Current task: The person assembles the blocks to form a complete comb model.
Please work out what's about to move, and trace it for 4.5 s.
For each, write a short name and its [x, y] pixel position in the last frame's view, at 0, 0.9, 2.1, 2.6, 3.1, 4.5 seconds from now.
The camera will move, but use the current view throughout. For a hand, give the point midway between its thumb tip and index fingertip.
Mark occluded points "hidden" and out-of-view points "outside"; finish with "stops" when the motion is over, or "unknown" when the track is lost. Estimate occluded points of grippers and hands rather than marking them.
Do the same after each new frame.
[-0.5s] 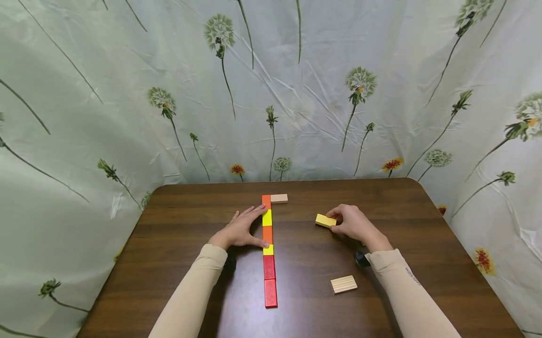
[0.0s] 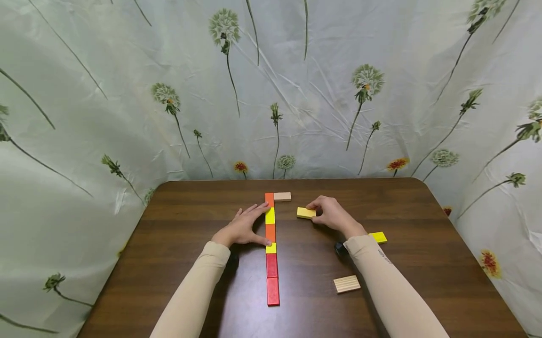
pale yellow block: [306, 213] [289, 210] [283, 208] stops
right hand: [308, 215] [291, 211] [285, 208] [288, 208] [312, 208] [371, 233]

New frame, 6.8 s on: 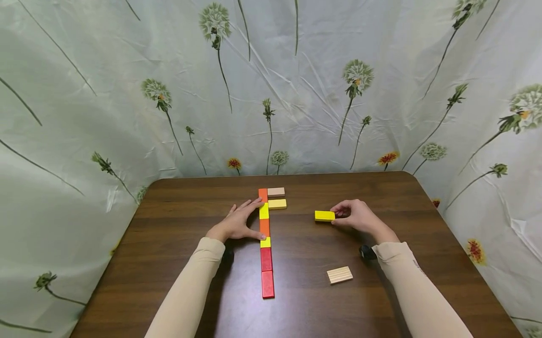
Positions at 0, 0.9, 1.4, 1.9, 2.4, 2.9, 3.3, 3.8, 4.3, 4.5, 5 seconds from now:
bright yellow block: [325, 216] [287, 217] [281, 217] stops
right hand: [331, 219] [292, 220] [285, 219] [283, 220] [283, 220] [299, 219] [316, 225] [331, 238] [342, 253] [343, 258] [348, 270]

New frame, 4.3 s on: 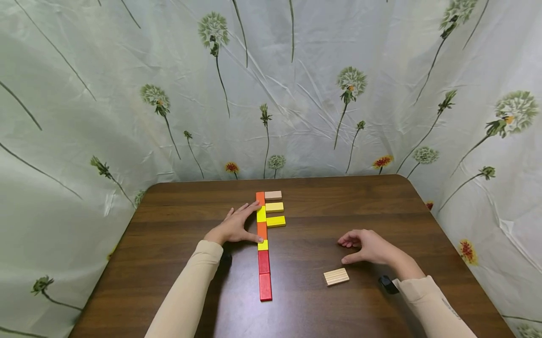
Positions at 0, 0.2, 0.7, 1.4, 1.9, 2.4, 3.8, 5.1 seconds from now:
striped natural wood block: [336, 276] [336, 276] [336, 276] [336, 276] [336, 275] [329, 264] [282, 238] [277, 234]
right hand: [338, 255] [339, 259] [344, 271] [343, 277] [342, 278] [336, 267] [287, 241] [283, 238]

